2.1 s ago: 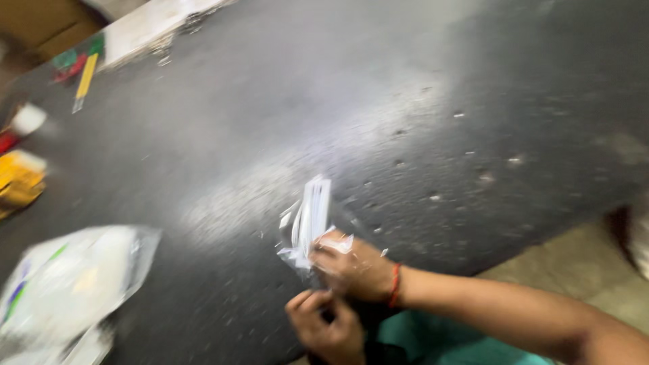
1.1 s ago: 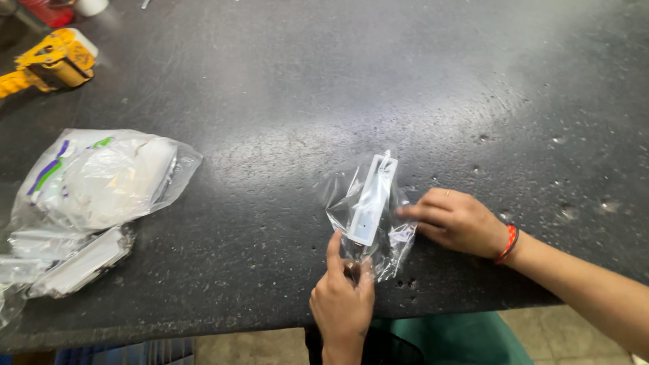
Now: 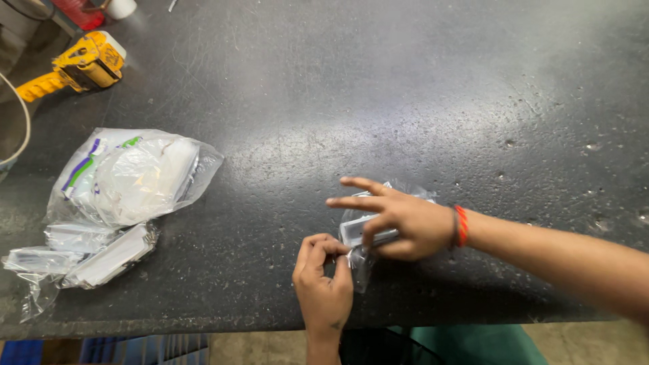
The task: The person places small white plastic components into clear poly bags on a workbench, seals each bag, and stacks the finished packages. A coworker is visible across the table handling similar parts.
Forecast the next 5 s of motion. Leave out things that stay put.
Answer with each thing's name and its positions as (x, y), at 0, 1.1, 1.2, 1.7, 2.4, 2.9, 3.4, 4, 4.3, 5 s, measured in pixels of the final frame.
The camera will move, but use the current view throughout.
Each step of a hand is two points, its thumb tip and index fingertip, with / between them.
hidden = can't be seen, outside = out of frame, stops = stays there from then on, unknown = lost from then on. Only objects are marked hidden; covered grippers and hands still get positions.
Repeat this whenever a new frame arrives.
white plastic component in clear poly bag: (373, 227) outside outside outside outside outside outside outside stops
left hand: (340, 257)/(344, 253) outside/(469, 364) outside outside outside outside outside outside outside outside
right hand: (376, 253)/(379, 250) outside/(478, 363) outside/(487, 364) outside outside outside outside outside outside outside

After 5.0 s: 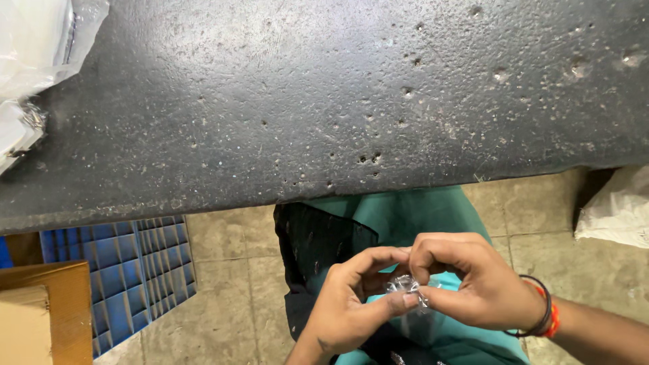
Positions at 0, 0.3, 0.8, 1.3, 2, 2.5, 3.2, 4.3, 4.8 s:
white plastic component in clear poly bag: (408, 295) (411, 302) (392, 283) (287, 210) (38, 158) (49, 165) stops
left hand: (406, 297)/(408, 257) (399, 297)/(386, 272) (386, 294)/(389, 253) (242, 215)/(219, 195) (87, 152)/(35, 169) (145, 147)/(121, 139) (198, 114)/(174, 99) unknown
right hand: (418, 291)/(424, 283) (429, 328)/(407, 285) (417, 300)/(407, 286) unknown

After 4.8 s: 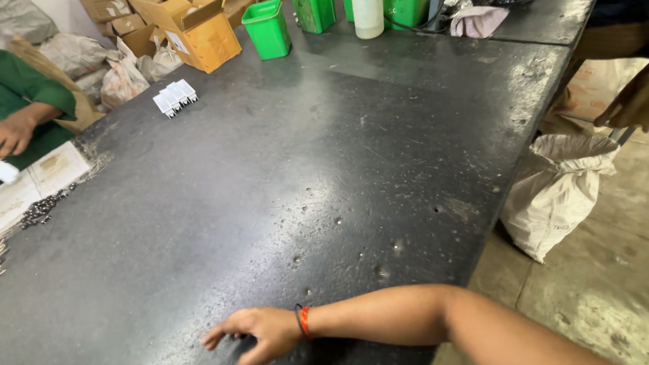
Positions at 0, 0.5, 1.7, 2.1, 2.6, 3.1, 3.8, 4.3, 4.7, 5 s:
right hand: (235, 364)/(204, 337) (244, 337)/(223, 343) (257, 333)/(258, 335) (259, 326)/(248, 322) (265, 341)/(259, 343) (264, 343)/(261, 345) (264, 349)/(271, 350) (269, 356)/(259, 353) (271, 353)/(275, 348) (265, 355)/(263, 353)

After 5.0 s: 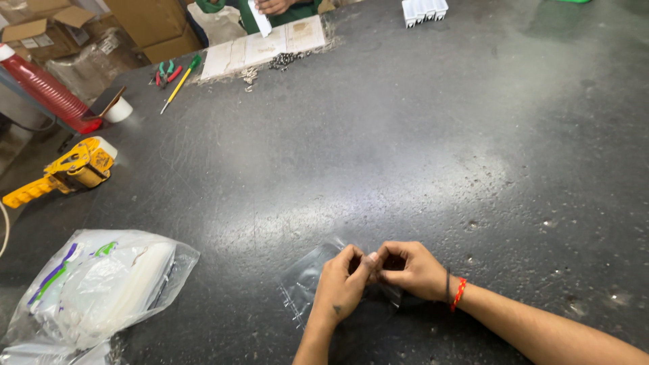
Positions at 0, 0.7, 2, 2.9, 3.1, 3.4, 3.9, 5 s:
empty clear poly bag: (335, 284) (326, 267) (336, 284) (332, 264) (337, 250) (335, 271) (325, 274) (323, 270)
left hand: (373, 254)/(364, 269) (349, 264)/(346, 275) (371, 263)/(365, 273) (350, 245)/(354, 242) (365, 255)/(362, 252) (358, 265)/(360, 244) (365, 277)/(370, 262) (361, 279)/(372, 262)
right hand: (378, 273)/(377, 270) (360, 280)/(361, 274) (376, 281)/(393, 279) (395, 248)/(395, 249) (386, 277)/(387, 273) (382, 278)/(385, 273) (452, 182)/(458, 170) (588, 108)/(647, 80)

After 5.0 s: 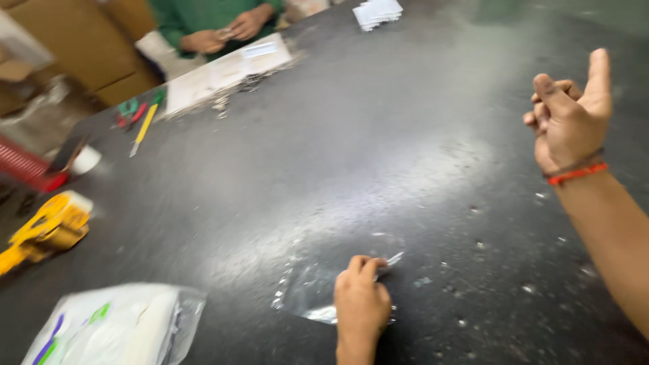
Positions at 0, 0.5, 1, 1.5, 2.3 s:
empty clear poly bag: (335, 284) (327, 277) (325, 284) (329, 284) (348, 281)
left hand: (374, 285)/(382, 265) (367, 275)/(371, 256) (355, 259)/(357, 253) (377, 261)/(379, 259) (409, 269)/(408, 257)
right hand: (552, 83)/(596, 50) (384, 298)/(390, 290) (375, 276)/(360, 260) (380, 295)/(357, 273) (368, 294)/(342, 279)

